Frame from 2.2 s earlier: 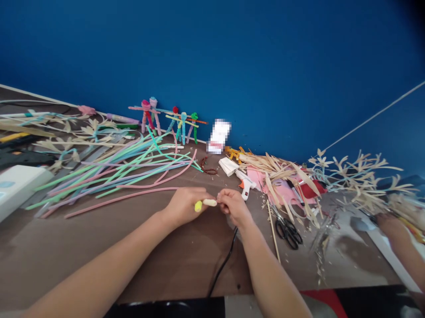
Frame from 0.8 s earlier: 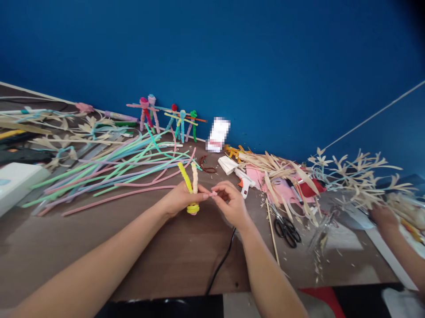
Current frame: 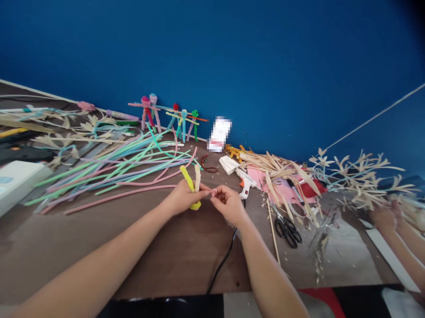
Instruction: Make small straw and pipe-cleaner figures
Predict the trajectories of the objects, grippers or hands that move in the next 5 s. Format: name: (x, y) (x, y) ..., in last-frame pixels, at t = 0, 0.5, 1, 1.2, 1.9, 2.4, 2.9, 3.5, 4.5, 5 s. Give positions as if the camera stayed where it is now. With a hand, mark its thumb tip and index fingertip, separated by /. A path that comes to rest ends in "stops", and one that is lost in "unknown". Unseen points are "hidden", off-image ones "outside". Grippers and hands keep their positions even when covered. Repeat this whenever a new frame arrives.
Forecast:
yellow, cream and pink pipe-cleaner figure: (195, 192) (196, 193) (199, 196) (195, 192) (195, 194) (197, 195) (202, 206) (193, 190) (195, 194) (198, 192)
left hand: (210, 193)/(211, 194) (210, 196)/(212, 196) (211, 199)/(214, 200) (211, 194)/(211, 195) (211, 198)/(212, 198) (208, 195)/(212, 197) (206, 200)/(214, 199) (210, 191)/(211, 192) (211, 197)/(210, 197) (210, 195)/(210, 196)
right hand: (211, 198)/(212, 197) (211, 197)/(214, 198) (215, 192)/(218, 200) (219, 191)/(219, 189) (214, 196)/(212, 194) (214, 195)/(213, 195) (213, 194)/(216, 200) (219, 194)/(213, 183) (212, 197)/(209, 196) (213, 194)/(212, 195)

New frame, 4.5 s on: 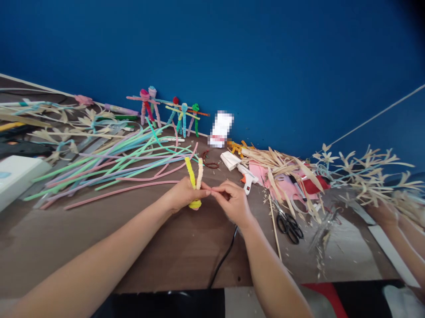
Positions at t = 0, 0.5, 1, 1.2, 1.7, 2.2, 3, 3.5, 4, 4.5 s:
yellow, cream and pink pipe-cleaner figure: (196, 190) (200, 188) (196, 187) (197, 187) (197, 188) (196, 188) (192, 181) (195, 184) stops
white hot glue gun: (248, 176) (248, 176) (248, 176) (248, 176) (248, 176) (248, 176) (247, 176) (255, 193) (242, 190) (240, 189)
left hand: (213, 193)/(212, 193) (212, 191)/(212, 192) (215, 188)/(210, 190) (214, 190)/(211, 191) (215, 189)/(211, 191) (215, 189)/(211, 192) (208, 180)/(212, 178) (211, 185)/(213, 185) stops
right hand: (214, 192)/(210, 192) (215, 189)/(213, 190) (215, 189)/(214, 188) (215, 188)/(214, 189) (215, 189)/(214, 190) (215, 189)/(213, 189) (245, 185)/(251, 183) (255, 209)/(254, 199) (243, 208)/(248, 198) (244, 206)/(248, 195)

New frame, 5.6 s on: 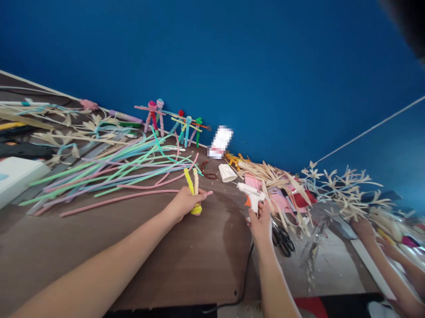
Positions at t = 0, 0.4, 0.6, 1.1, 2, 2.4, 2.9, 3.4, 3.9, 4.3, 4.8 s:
yellow, cream and pink pipe-cleaner figure: (195, 194) (194, 192) (193, 192) (193, 190) (194, 192) (194, 193) (195, 194) (202, 188) (220, 192) stops
white hot glue gun: (253, 195) (245, 188) stops
left hand: (212, 194)/(210, 196) (211, 191)/(209, 194) (211, 192)/(207, 195) (210, 190)/(206, 197) (210, 193)/(207, 199) (211, 194)/(208, 200) (211, 193)/(207, 199) (207, 184)/(212, 180) (201, 178)/(213, 187) (215, 196)/(215, 199) (218, 199)/(218, 201)
right hand: (249, 208)/(253, 202) (247, 194)/(249, 190) (223, 193)/(220, 191) (208, 192)/(207, 190) (210, 193)/(209, 193) (210, 194)/(209, 195) (209, 193)/(209, 193) (212, 193)/(212, 189) (228, 188)/(226, 185) (221, 192)/(223, 182) (228, 187)/(221, 182)

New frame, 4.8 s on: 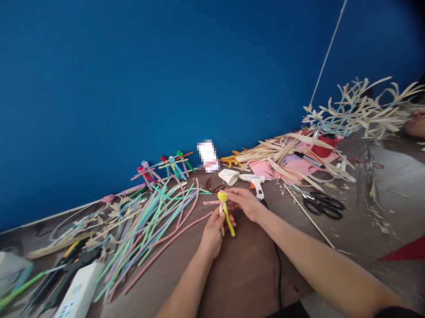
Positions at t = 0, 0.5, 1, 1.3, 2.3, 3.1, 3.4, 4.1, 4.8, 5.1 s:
yellow, cream and pink pipe-cleaner figure: (224, 207) (223, 208) (217, 215) (218, 218) (218, 213) (217, 210) (217, 210) (214, 212) (211, 209) (208, 207)
left hand: (225, 211)/(229, 211) (222, 203)/(230, 210) (222, 220)/(221, 214) (223, 225)/(221, 216) (217, 212)/(221, 219) (220, 210)/(221, 218) (219, 208)/(221, 217) (210, 204)/(220, 210) (210, 207)/(214, 202) (207, 205)/(209, 200)
right hand: (226, 196)/(221, 194) (224, 202)/(220, 198) (221, 216)/(214, 203) (224, 216)/(217, 210) (223, 212)/(218, 207) (221, 208)/(218, 207) (221, 211)/(216, 209) (224, 202)/(219, 197) (230, 195)/(231, 191) (215, 217)/(222, 222)

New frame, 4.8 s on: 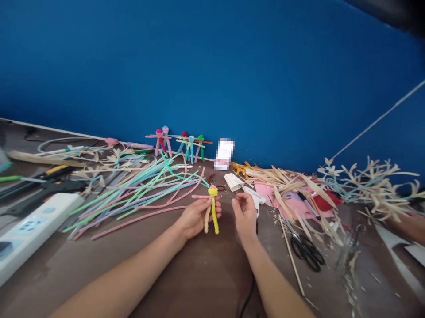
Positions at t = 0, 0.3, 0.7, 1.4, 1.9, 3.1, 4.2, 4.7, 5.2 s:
yellow, cream and pink pipe-cleaner figure: (212, 202) (208, 200) (209, 200) (216, 203) (214, 203) (205, 199) hidden (203, 199) (207, 201)
long pink pipe cleaner: (142, 218) (142, 218) (142, 218) (142, 218) (142, 218) (142, 218) (142, 218) (230, 194) (240, 204)
left hand: (213, 200)/(218, 198) (210, 197)/(213, 194) (210, 198)/(214, 195) (217, 203)/(222, 200) (215, 201)/(218, 203) (207, 195)/(209, 200) unknown
right hand: (235, 199)/(237, 196) (212, 212)/(214, 220) (209, 214)/(211, 222) (209, 215)/(210, 224) (214, 210)/(211, 219) (210, 213)/(206, 222) (196, 210)/(195, 210) (230, 194)/(230, 192) (222, 201)/(219, 198)

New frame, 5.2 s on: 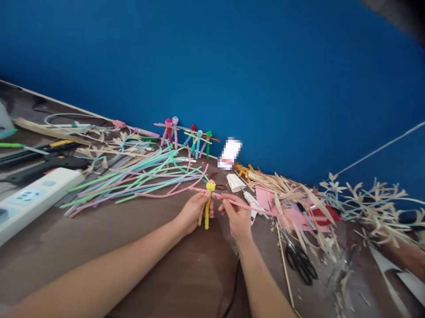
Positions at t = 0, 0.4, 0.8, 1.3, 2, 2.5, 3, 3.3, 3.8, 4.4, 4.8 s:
long pink pipe cleaner: (242, 206) (258, 219) (255, 224) (254, 221) (255, 221) (254, 237) (253, 238) (253, 236) (250, 243) (226, 252) (231, 228)
right hand: (224, 201)/(222, 197) (221, 201)/(216, 196) (219, 201)/(216, 196) (220, 201)/(216, 198) (220, 201)/(216, 198) (220, 204)/(213, 198) (221, 203)/(216, 198) (222, 202)/(217, 197) (217, 205)/(210, 199) (215, 208)/(210, 196) (245, 211)/(254, 217)

